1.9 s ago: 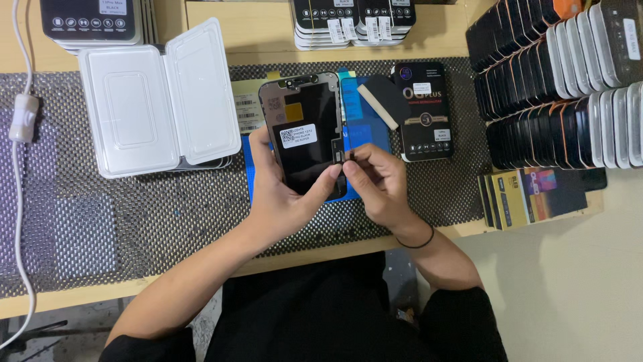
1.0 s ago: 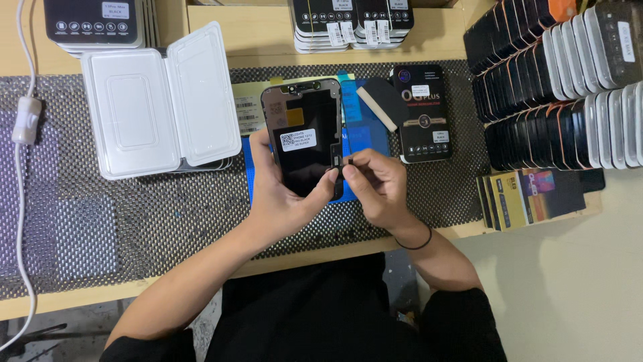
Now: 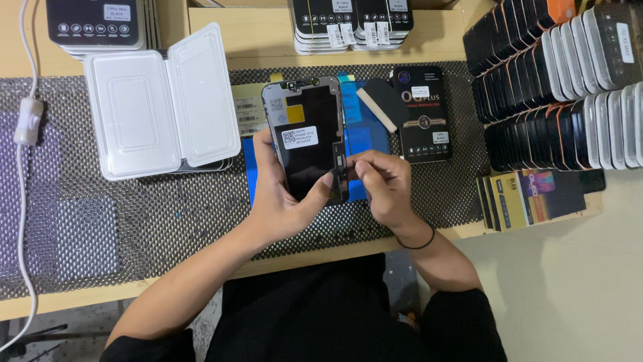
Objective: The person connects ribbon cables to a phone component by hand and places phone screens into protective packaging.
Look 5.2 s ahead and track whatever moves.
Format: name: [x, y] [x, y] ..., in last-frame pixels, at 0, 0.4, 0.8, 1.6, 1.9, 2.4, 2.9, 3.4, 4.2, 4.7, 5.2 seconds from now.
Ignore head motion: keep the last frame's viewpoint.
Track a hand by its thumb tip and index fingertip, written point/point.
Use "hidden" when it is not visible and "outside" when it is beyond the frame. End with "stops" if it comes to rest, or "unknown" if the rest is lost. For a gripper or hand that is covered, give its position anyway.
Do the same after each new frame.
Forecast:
left hand: [324, 173]/[293, 126] [325, 177]/[297, 133] [321, 182]/[298, 138] [325, 173]/[300, 136] [318, 171]/[295, 133] [320, 174]/[299, 137] [327, 175]/[300, 135] [327, 175]/[300, 135] [322, 179]/[306, 140] [332, 173]/[298, 128] [300, 147]/[294, 121]
right hand: [357, 158]/[340, 167] [344, 175]/[346, 171] [343, 172]/[350, 175] [341, 174]/[348, 176] [372, 163]/[348, 166] [343, 173]/[343, 172] [345, 170]/[345, 171] [342, 170]/[344, 174] [348, 166]/[346, 171] [326, 188]/[336, 171] [331, 174]/[332, 164]

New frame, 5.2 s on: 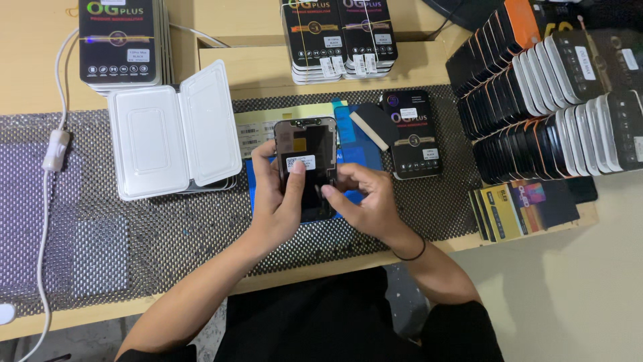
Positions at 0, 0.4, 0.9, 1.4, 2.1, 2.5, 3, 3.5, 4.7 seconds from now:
black phone screen assembly: [307, 169] [292, 162] [292, 162] [292, 164] [312, 178] [317, 181] [330, 190] [330, 189] [344, 167]
left hand: [295, 164]/[289, 142] [278, 158]/[269, 137] [276, 159]/[267, 137] [281, 161]/[270, 138] [285, 157]/[295, 157] [297, 160]/[296, 172] [316, 176]/[308, 191] [312, 175]/[305, 189] [329, 188]/[313, 138]
right hand: [323, 188]/[324, 179] [325, 181]/[326, 163] [333, 176]/[325, 181] [324, 183]/[324, 175] [343, 173]/[337, 195] [344, 174]/[345, 198] [345, 171]/[335, 149] [345, 171]/[326, 162] [352, 150]/[354, 153]

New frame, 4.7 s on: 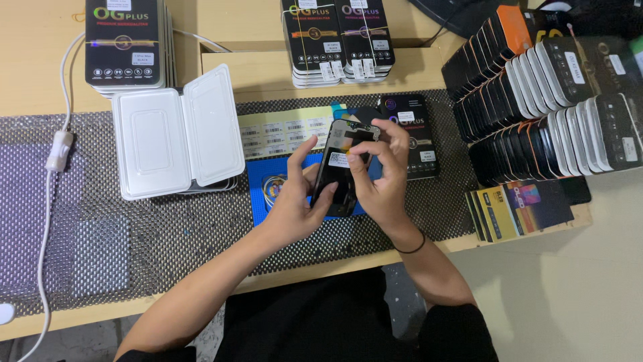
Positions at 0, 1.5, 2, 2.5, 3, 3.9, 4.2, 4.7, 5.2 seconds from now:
black phone screen assembly: [345, 167] [340, 161] [332, 156] [317, 146] [310, 146] [309, 148] [309, 150] [315, 153] [320, 157]
small white barcode sticker: [369, 68] [369, 68] [369, 68] [369, 68] [369, 68] [369, 67] [368, 66] [375, 112] [321, 159]
left hand: [330, 188]/[315, 139] [333, 184]/[331, 156] [318, 178]/[307, 151] [308, 170]/[291, 135] [295, 170]/[306, 153] [297, 193]/[308, 175] [297, 193]/[311, 174] [302, 188]/[314, 178] [309, 190]/[320, 183]
right hand: [352, 150]/[354, 153] [355, 147]/[361, 143] [339, 161]/[343, 160] [333, 176]/[330, 183] [327, 187]/[325, 195] [365, 82]/[370, 62] [367, 65]/[375, 66] [360, 102]/[378, 121] [319, 155]/[328, 150]

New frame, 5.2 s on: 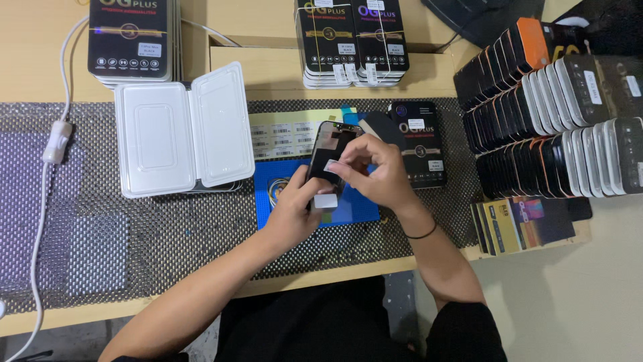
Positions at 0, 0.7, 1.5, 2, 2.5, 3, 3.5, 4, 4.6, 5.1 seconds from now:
black phone screen assembly: [332, 164] [330, 165] [335, 167] [334, 166] [323, 159] [309, 153] [307, 150] [307, 154] [313, 161] [324, 175]
small white barcode sticker: [333, 166] [328, 169] [333, 170] [331, 171] [321, 163] [309, 154] [307, 151] [308, 157] [313, 160] [324, 171]
left hand: [318, 197]/[331, 192] [313, 195]/[330, 189] [323, 196]/[333, 195] [324, 191]/[335, 193] [311, 188]/[325, 180] [303, 177]/[307, 145] [307, 168]/[275, 125] [314, 171]/[266, 124] [316, 174]/[288, 133] [327, 188]/[300, 145]
right hand: [332, 163]/[342, 158] [324, 169]/[352, 157] [322, 175]/[339, 126] [327, 173]/[332, 134] [329, 163]/[329, 129] [333, 178]/[331, 137] [318, 196]/[330, 128] [316, 188]/[324, 124] [334, 194]/[334, 127] [376, 138]/[393, 114]

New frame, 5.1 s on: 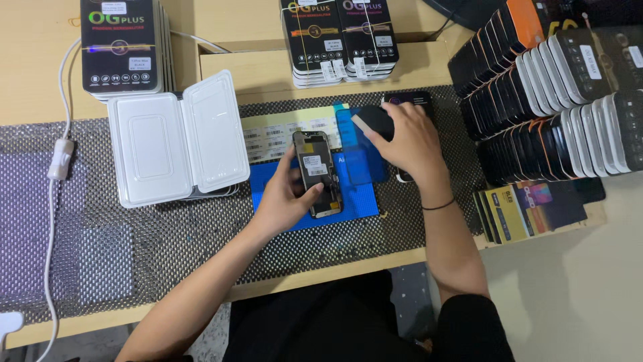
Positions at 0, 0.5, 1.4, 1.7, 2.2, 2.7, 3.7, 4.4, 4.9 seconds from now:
black phone screen assembly: [318, 174] [322, 182] [324, 183] [331, 190] [321, 192] [322, 181] [318, 185] stops
black squeegee with felt edge: [375, 125] [376, 122] [386, 200] [396, 213] [389, 211] [389, 195] [348, 181] [344, 182] [338, 177]
small white barcode sticker: [316, 170] [320, 178] [325, 180] [322, 182] [317, 186] [316, 181] [315, 188] stops
left hand: [320, 186]/[292, 146] [310, 187]/[294, 161] [325, 213]/[323, 204] [326, 185]/[340, 163] [321, 196]/[332, 155] [330, 198]/[300, 161] [308, 186]/[309, 168] [316, 214]/[306, 168] [316, 214]/[305, 168]
right hand: [368, 133]/[384, 107] [371, 135]/[386, 107] [378, 195]/[378, 189] [392, 209]/[390, 211] [385, 205]/[384, 210] [381, 190]/[381, 192] [350, 177]/[347, 187] [350, 179]/[345, 191] [348, 176]/[340, 184]

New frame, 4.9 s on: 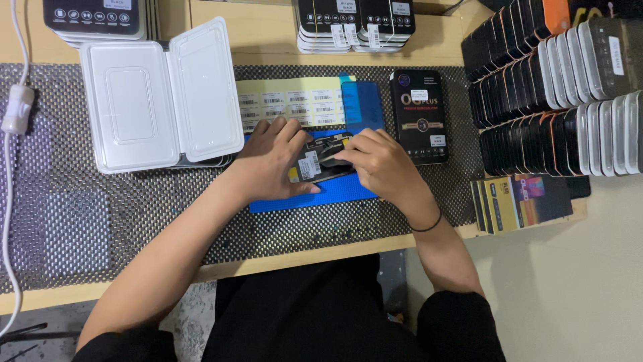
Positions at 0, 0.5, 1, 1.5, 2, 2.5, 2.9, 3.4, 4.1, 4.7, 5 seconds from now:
black squeegee with felt edge: [343, 154] [342, 155] [342, 155] [341, 152] [341, 153] [343, 154] [341, 155] [342, 156] [338, 171] [343, 170] [344, 170]
right hand: [352, 153]/[343, 162] [351, 155]/[341, 164] [351, 156]/[342, 166] [347, 152]/[342, 162] [345, 154]/[341, 161] [351, 157]/[346, 164] [342, 160]/[336, 164] [343, 162]/[339, 166] [356, 162]/[343, 173] [363, 161]/[346, 172] [365, 160]/[349, 172]

